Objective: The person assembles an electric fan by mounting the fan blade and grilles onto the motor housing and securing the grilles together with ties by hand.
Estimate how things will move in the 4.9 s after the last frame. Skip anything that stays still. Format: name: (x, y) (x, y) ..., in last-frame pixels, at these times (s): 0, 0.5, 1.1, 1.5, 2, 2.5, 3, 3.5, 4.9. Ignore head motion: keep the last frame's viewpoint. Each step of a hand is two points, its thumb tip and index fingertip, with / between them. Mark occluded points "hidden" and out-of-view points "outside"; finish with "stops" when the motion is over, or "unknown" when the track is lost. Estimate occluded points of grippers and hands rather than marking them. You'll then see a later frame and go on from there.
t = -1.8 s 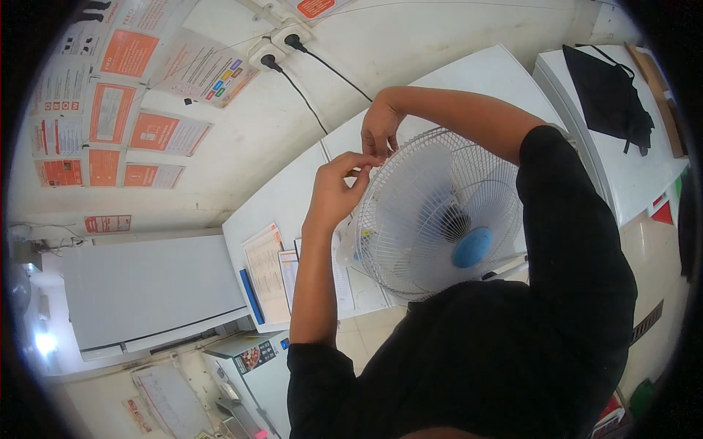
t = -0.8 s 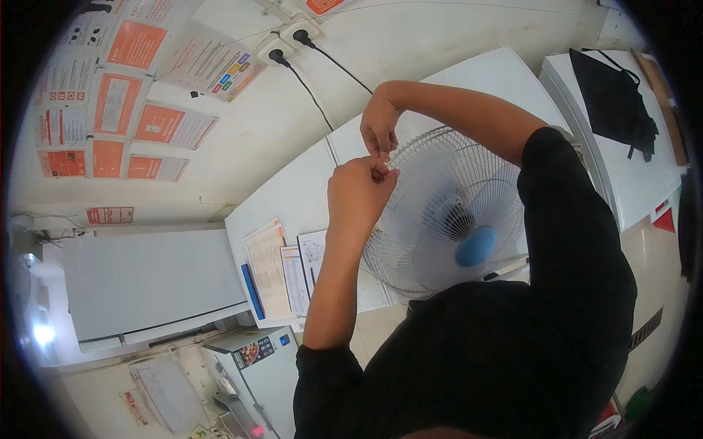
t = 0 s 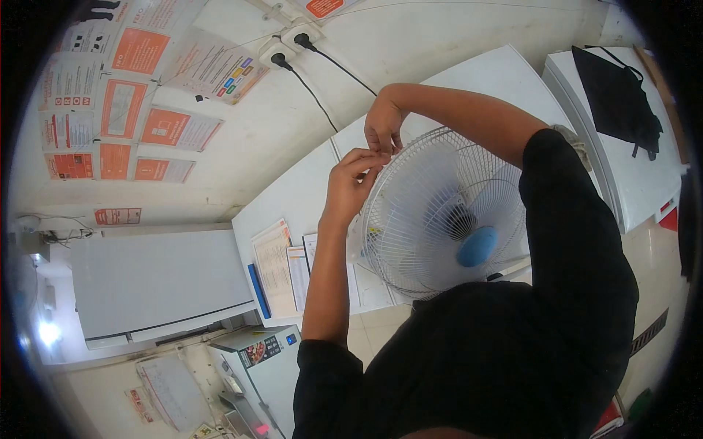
white electric fan with wire grille and blue cap: (446, 214) (446, 214) (446, 214) (446, 214) (451, 209) (442, 219) (422, 261) (416, 257) (391, 272)
thin white tie: (390, 157) (394, 157) (376, 171) (381, 126) (371, 166) (348, 210) (325, 277) (348, 246) (376, 257)
left hand: (378, 167)/(387, 155) (381, 163)/(387, 155) (375, 173)/(376, 163) (375, 135)/(375, 123) (366, 162)/(378, 163) (344, 214)/(358, 205) (323, 280)/(333, 279) (339, 250)/(353, 246) (372, 264)/(370, 256)
right hand: (387, 158)/(389, 161) (391, 158)/(390, 163) (391, 134)/(393, 135) (382, 112)/(385, 111) (525, 106)/(539, 112) (504, 123)/(498, 141) (507, 200)/(497, 188) (507, 209)/(498, 199) (375, 264)/(371, 261)

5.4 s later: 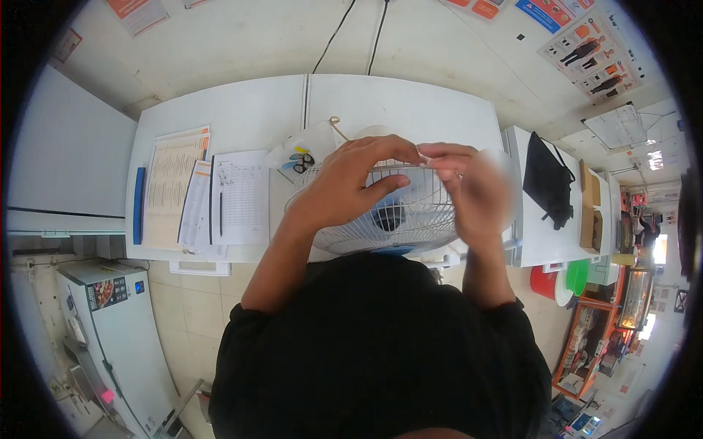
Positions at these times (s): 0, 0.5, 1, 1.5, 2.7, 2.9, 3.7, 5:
white electric fan with wire grille and blue cap: (387, 200) (394, 200) (396, 199) (397, 200) (405, 200) stops
thin white tie: (424, 158) (447, 136) (409, 110) (404, 120) (396, 140) (396, 140) (403, 145) (397, 138)
left hand: (406, 176)/(410, 157) (401, 180)/(404, 138) (400, 178)/(402, 132) (397, 176)/(406, 136) (390, 181)/(405, 157) (396, 184)/(408, 163) (392, 145)/(394, 140) (399, 142)/(398, 131)
right hand: (437, 169)/(433, 159) (459, 132)/(451, 128) (416, 103)/(417, 103) (412, 123)/(411, 125) (406, 140)/(396, 126) (406, 141)/(397, 124) (413, 144)/(416, 131) (412, 141)/(412, 137)

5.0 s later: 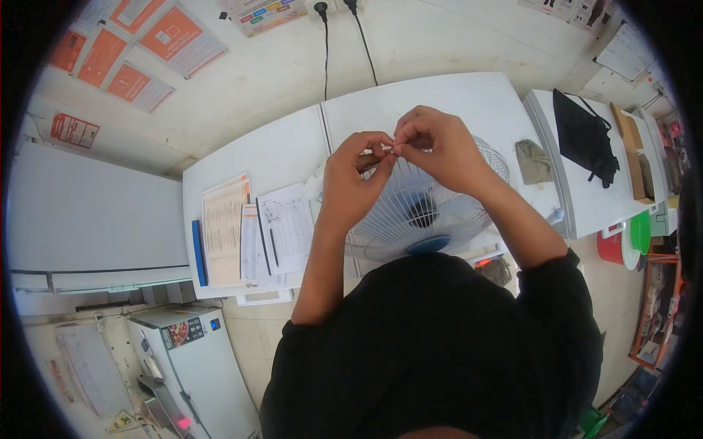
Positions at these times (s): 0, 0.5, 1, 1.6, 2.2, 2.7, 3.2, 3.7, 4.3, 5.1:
white electric fan with wire grille and blue cap: (420, 198) (422, 197) (423, 195) (423, 194) (420, 202) (425, 193) (421, 193) (429, 181) (429, 168) (435, 161)
thin white tie: (389, 148) (396, 148) (400, 146) (399, 145) (371, 151) (384, 132) (400, 103) (423, 98) hidden hidden
left hand: (393, 151)/(388, 141) (389, 144)/(388, 139) (390, 148)/(390, 143) (392, 148)/(391, 143) (370, 145)/(370, 150) (371, 125)/(370, 128) (400, 96)/(401, 101) (421, 78)/(423, 82) (412, 55)/(410, 58) (418, 80)/(416, 81)
right hand: (403, 146)/(402, 142) (408, 151)/(411, 150) (409, 152)/(414, 153) (409, 152)/(415, 152) (377, 149)/(390, 147) (389, 135)/(396, 134) (412, 107)/(412, 107) (433, 99)/(434, 99) (424, 92)/(420, 92) (481, 111)/(478, 111)

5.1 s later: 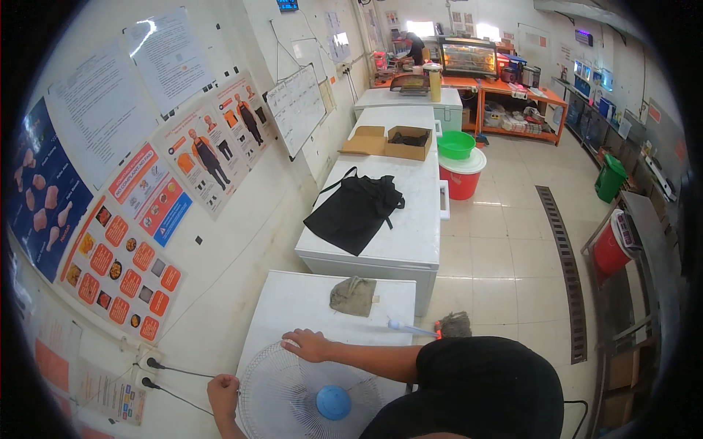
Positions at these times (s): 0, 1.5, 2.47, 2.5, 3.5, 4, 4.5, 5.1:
white electric fan with wire grille and blue cap: (310, 399) (308, 426) stops
thin white tie: hidden hidden (355, 340) (351, 343) (343, 416) outside outside outside
left hand: (236, 378)/(236, 379) outside (336, 417)/(325, 411) (338, 412)/(328, 405) (355, 438)/(353, 430) outside outside outside
right hand: (283, 343)/(285, 337) (360, 348)/(361, 348) (349, 334)/(349, 336) (346, 335)/(346, 338) (336, 404)/(335, 403) outside/(319, 438) outside outside

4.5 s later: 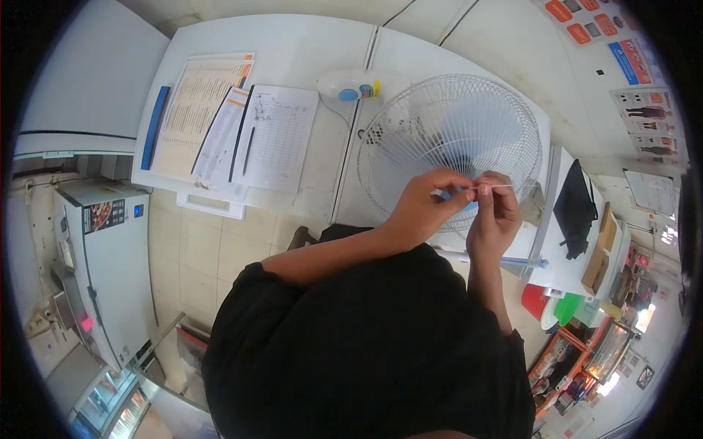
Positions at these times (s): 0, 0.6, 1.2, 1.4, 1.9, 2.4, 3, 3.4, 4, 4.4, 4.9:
thin white tie: (490, 185) (437, 140) (436, 103) (415, 83) (414, 85) (432, 85) stops
left hand: (466, 190)/(471, 182) (438, 128)/(443, 125) (427, 88)/(433, 92) (409, 75)/(414, 79) (407, 79)/(411, 78) (426, 77)/(426, 83) (429, 75)/(426, 76) (430, 82)/(430, 75) (429, 83)/(432, 77) (427, 87)/(421, 64) (428, 84)/(427, 76)
right hand: (483, 184)/(482, 180) (463, 173)/(464, 159) (475, 143)/(474, 128) (476, 139)/(471, 120) (467, 135)/(459, 112) (456, 129)/(450, 106) (452, 104)/(444, 85) (441, 85)/(445, 77) (443, 84)/(444, 76) (440, 87)/(441, 79) (436, 87)/(437, 78)

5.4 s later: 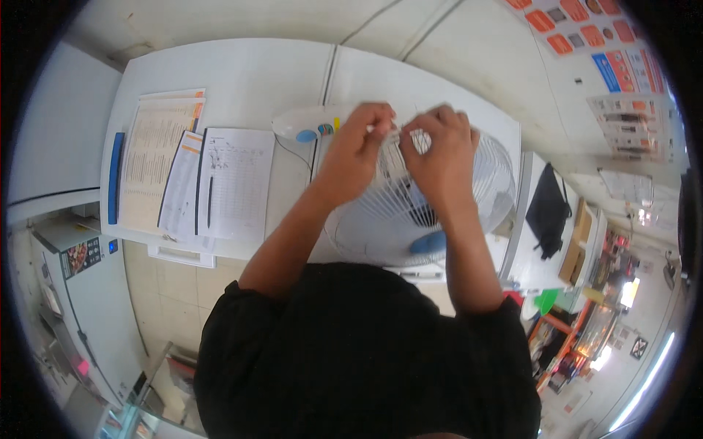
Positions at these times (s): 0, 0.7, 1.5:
white electric fan with wire grille and blue cap: (418, 198) (432, 201) (434, 202)
thin white tie: (395, 126) (384, 120) (369, 121)
left hand: (388, 123)/(391, 122) (389, 121)/(389, 116) (374, 116)/(373, 119)
right hand: (411, 134)/(412, 130) (402, 127)/(404, 125) (395, 132)/(411, 109)

